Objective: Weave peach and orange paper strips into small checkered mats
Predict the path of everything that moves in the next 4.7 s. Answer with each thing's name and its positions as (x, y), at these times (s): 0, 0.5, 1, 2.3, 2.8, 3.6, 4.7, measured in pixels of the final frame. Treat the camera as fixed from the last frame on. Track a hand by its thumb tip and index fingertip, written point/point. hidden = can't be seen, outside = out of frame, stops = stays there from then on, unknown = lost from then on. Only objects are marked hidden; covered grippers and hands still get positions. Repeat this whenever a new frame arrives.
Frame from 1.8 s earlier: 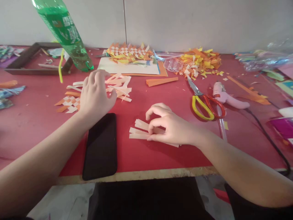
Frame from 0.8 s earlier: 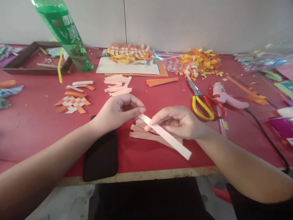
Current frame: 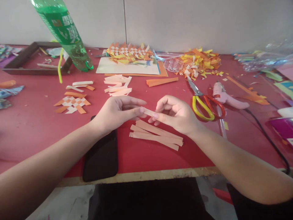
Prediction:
peach paper strip: (148, 112) (148, 112) (148, 105) hidden hidden hidden hidden
peach paper strip: hidden hidden hidden (143, 125) (148, 129) (149, 121) (149, 110)
left hand: (149, 110)/(146, 105) (149, 111)/(144, 108) (142, 102)/(139, 101) (123, 104)/(139, 99) (150, 123)/(148, 120) (150, 116)/(142, 107) (149, 110)/(143, 105)
right hand: (152, 115)/(159, 111) (152, 114)/(159, 112) (156, 107)/(161, 106) (146, 136)/(151, 135) (147, 132)/(152, 133) (157, 127)/(156, 130) (153, 113)/(158, 108)

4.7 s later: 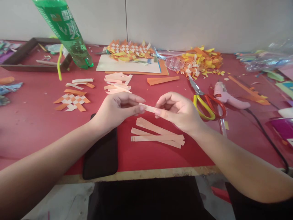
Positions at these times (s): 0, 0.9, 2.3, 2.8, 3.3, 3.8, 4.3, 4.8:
peach paper strip: hidden hidden (150, 114) (159, 113) (150, 113) (151, 111) (151, 111) (154, 112)
left hand: (150, 109)/(143, 103) (144, 102)/(136, 100) (145, 107)/(143, 108) (140, 94)/(135, 97) (144, 100)/(139, 101) (150, 111)/(148, 109) (153, 118)/(149, 109) (154, 116)/(148, 111)
right hand: (154, 112)/(159, 106) (157, 107)/(165, 100) (148, 122)/(155, 124) (173, 112)/(158, 127) (156, 129)/(157, 130) (153, 112)/(162, 112) (152, 111)/(162, 109) (154, 112)/(163, 109)

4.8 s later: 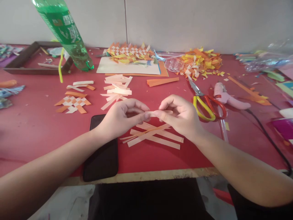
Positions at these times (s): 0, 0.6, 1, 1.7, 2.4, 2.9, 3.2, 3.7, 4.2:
peach paper strip: (153, 114) (152, 104) (150, 105) hidden hidden hidden hidden hidden hidden
peach paper strip: hidden hidden hidden (140, 135) (152, 119) (155, 120) (147, 115) (150, 110) (149, 113)
left hand: (154, 117)/(148, 113) (145, 104)/(141, 104) (143, 104)/(140, 104) (119, 95)/(123, 90) (148, 116)/(147, 103) (143, 106)/(138, 100) (145, 106)/(144, 99) (149, 118)/(151, 103) (152, 116)/(148, 107)
right hand: (154, 113)/(163, 111) (160, 103)/(167, 102) (159, 104)/(164, 101) (151, 134)/(159, 139) (155, 119)/(161, 128) (159, 121)/(149, 121) (151, 123)/(154, 129) (151, 118)/(163, 112) (150, 118)/(163, 114)

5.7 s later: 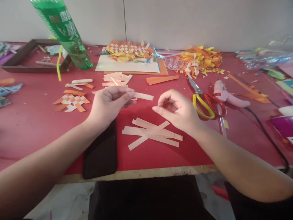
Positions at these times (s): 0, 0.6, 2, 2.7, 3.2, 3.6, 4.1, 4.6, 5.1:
peach paper strip: hidden (144, 131) (149, 106) (148, 104) (149, 100) (141, 92) hidden hidden hidden
peach paper strip: hidden hidden (152, 136) (152, 136) (152, 136) (152, 136) (146, 132) (151, 120) (145, 113)
left hand: (135, 92)/(133, 92) (132, 96)/(131, 77) (140, 101)/(143, 98) (144, 101)/(138, 95) (139, 98)/(133, 94) (131, 90)/(126, 90) (123, 91)/(130, 86) (146, 108)/(144, 110) (147, 108)/(142, 109)
right hand: (154, 108)/(160, 106) (147, 132)/(153, 131) (154, 111)/(160, 105) (156, 106)/(161, 101) (160, 104)/(166, 99) (156, 108)/(159, 109) (148, 131)/(152, 132) (154, 120)/(153, 116) (149, 127)/(153, 126)

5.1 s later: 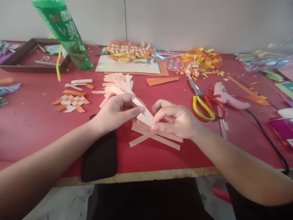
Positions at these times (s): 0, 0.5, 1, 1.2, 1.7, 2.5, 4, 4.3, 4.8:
peach paper strip: (146, 115) (146, 110) (148, 107) (150, 106) (149, 106) hidden hidden hidden hidden
peach paper strip: (144, 137) (144, 137) (144, 137) (144, 137) (144, 137) (148, 129) (148, 115) (149, 109) (151, 112)
left hand: (148, 110)/(142, 110) (150, 116)/(147, 104) (146, 106)/(140, 103) (145, 104)/(139, 103) (144, 103)/(137, 104) (127, 92)/(127, 91) (148, 109)/(145, 108) (149, 111)/(147, 104) (150, 114)/(147, 111)
right hand: (150, 129)/(153, 128) (150, 117)/(160, 113) (153, 110)/(160, 107) (157, 106)/(163, 104) (158, 106)/(164, 103) (150, 131)/(156, 128) (153, 114)/(163, 115) (154, 108)/(162, 106) (152, 112)/(161, 108)

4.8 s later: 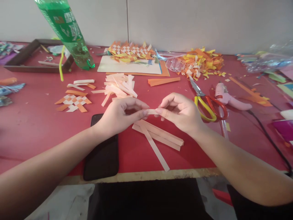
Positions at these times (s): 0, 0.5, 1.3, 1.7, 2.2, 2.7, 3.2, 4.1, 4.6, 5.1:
peach paper strip: (152, 112) (153, 105) (152, 106) (128, 104) hidden hidden hidden hidden hidden hidden
peach paper strip: (153, 145) (153, 145) (153, 145) (153, 145) (152, 119) (153, 112) (147, 110) (150, 108) (151, 108) (151, 104)
left hand: (152, 114)/(149, 111) (146, 104)/(143, 103) (146, 109)/(145, 103) (123, 93)/(125, 83) (149, 124)/(150, 110) (151, 115)/(147, 109) (154, 119)/(151, 104) (148, 108)/(141, 93) (146, 107)/(140, 92) (144, 103)/(139, 93)
right hand: (154, 112)/(163, 108) (160, 104)/(167, 101) (158, 107)/(166, 101) (150, 137)/(146, 123) (154, 121)/(150, 118) (153, 118)/(150, 103) (156, 108)/(159, 101) (156, 108)/(160, 100) (156, 109)/(160, 101) (158, 106)/(163, 98)

